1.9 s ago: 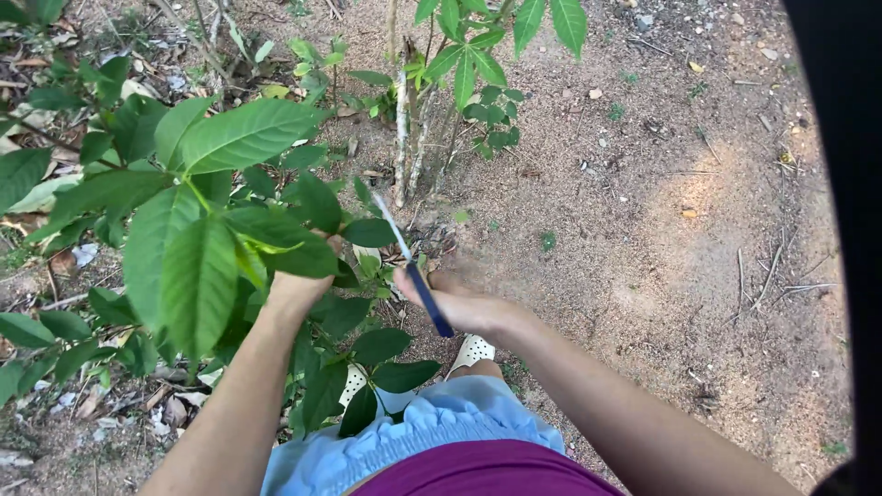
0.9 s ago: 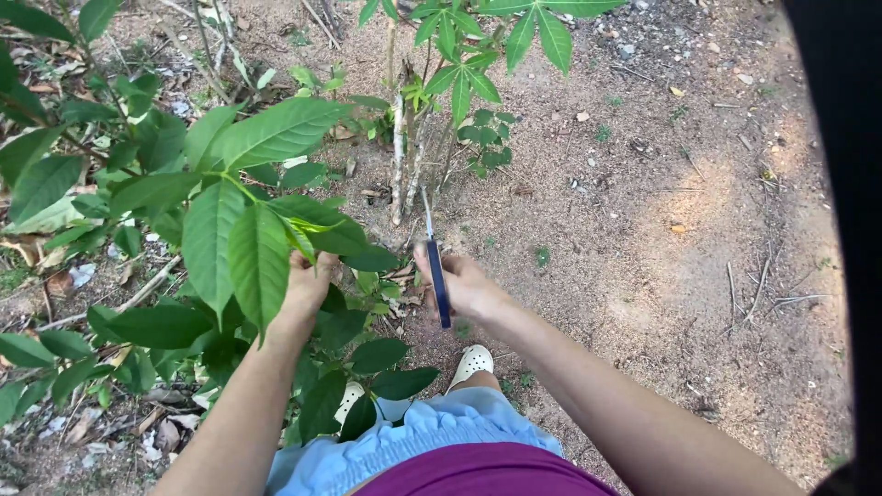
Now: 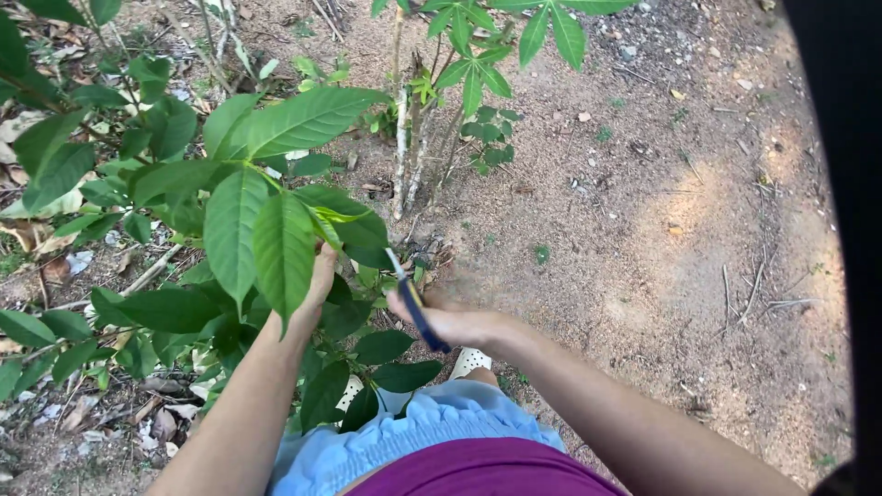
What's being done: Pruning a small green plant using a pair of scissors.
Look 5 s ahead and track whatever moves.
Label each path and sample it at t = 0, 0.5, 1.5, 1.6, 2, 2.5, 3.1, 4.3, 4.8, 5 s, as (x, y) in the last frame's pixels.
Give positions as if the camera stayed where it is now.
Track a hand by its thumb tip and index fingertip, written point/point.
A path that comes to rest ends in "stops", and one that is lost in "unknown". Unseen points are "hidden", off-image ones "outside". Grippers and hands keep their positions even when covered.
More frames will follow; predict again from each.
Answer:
scissors with navy and yellow handles: (409, 293) (414, 272) (382, 285) (385, 283) (390, 292) (400, 263) (389, 287) (392, 296) (422, 274) (394, 299)
left hand: (333, 242)/(319, 226) (340, 238)/(330, 227) (330, 261)/(333, 240) (330, 262)/(333, 242) (314, 240)/(323, 231) (306, 258)/(312, 244) (290, 274)/(299, 257) (330, 265)/(321, 249) (336, 262)/(319, 237) (342, 262)/(327, 240)
right hand: (390, 298)/(405, 301) (394, 276)/(413, 313) (360, 285)/(385, 296) (363, 272)/(386, 299) (368, 295)/(390, 310) (389, 277)/(397, 284) (368, 289)/(388, 300) (375, 305)/(408, 315) (402, 287)/(419, 296) (375, 306)/(413, 324)

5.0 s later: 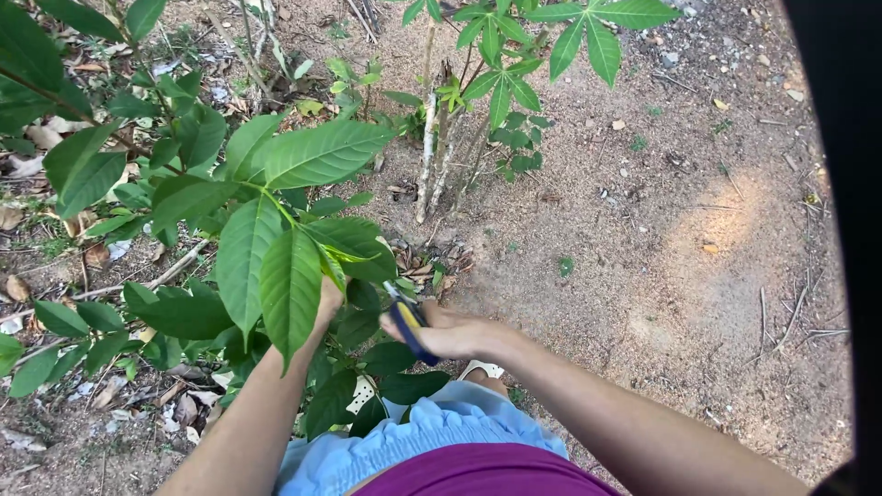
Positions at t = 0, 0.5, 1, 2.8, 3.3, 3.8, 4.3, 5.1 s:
scissors with navy and yellow handles: (404, 313) (416, 306) (387, 310) (405, 304) (404, 301) (384, 309) (390, 317) (415, 278)
left hand: (358, 269)/(344, 246) (345, 274)/(332, 257) (335, 276)/(335, 277) (338, 280)/(336, 254) (342, 274)/(333, 264) (345, 273)/(342, 266) (337, 271)/(335, 263) (298, 121)/(322, 134)
right hand: (383, 321)/(422, 338) (392, 309)/(418, 320) (371, 318)/(404, 333) (383, 310)/(410, 307) (387, 317)/(417, 322) (378, 319)/(412, 331) (372, 332)/(418, 334) (408, 278)/(406, 310)

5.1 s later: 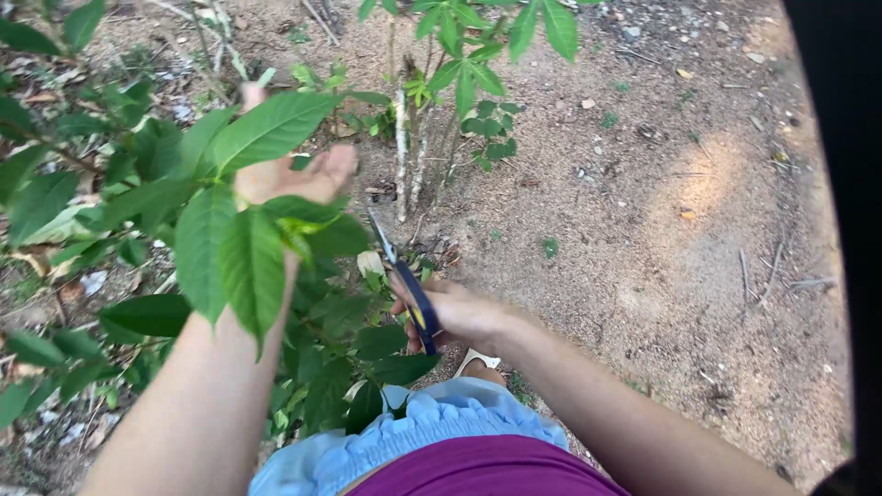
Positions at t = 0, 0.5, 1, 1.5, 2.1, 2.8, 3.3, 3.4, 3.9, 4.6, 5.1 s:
scissors with navy and yellow handles: (404, 277) (362, 238) (330, 271) (407, 290) (472, 421) (513, 379) (449, 331) (490, 342) (417, 329) (415, 358) (443, 379)
left hand: (264, 131)/(292, 142) (148, 208)/(218, 177) (137, 215)/(179, 207) (229, 199)/(243, 205) (354, 198)/(357, 215) (331, 201)/(339, 209) (319, 222)/(324, 227) (310, 216)/(315, 221) (327, 240)/(333, 250) (342, 260)/(344, 269) (359, 260)/(361, 265)
right hand: (397, 278)/(398, 311) (343, 231)/(356, 277) (311, 285)/(335, 300) (397, 287)/(393, 324) (459, 451)/(452, 443) (526, 384)/(472, 406) (437, 358)/(440, 372) (478, 365)/(454, 373) (400, 348)/(412, 368) (395, 393)/(427, 395) (420, 443)/(443, 386)

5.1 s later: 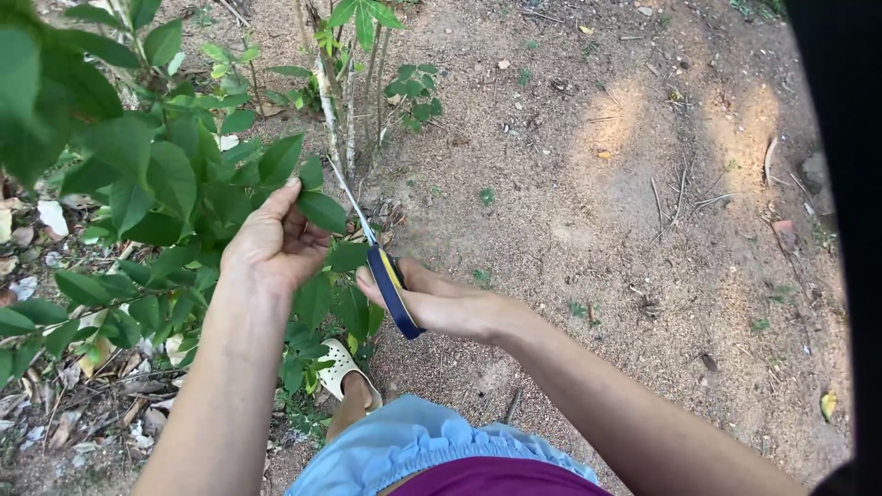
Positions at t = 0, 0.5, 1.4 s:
scissors with navy and yellow handles: (376, 252) (383, 244) (268, 339)
left hand: (292, 181)/(294, 186) (286, 205)/(289, 211) (218, 320)/(100, 310)
right hand: (359, 286)/(382, 272) (367, 263)/(382, 282) (250, 375)/(314, 358)

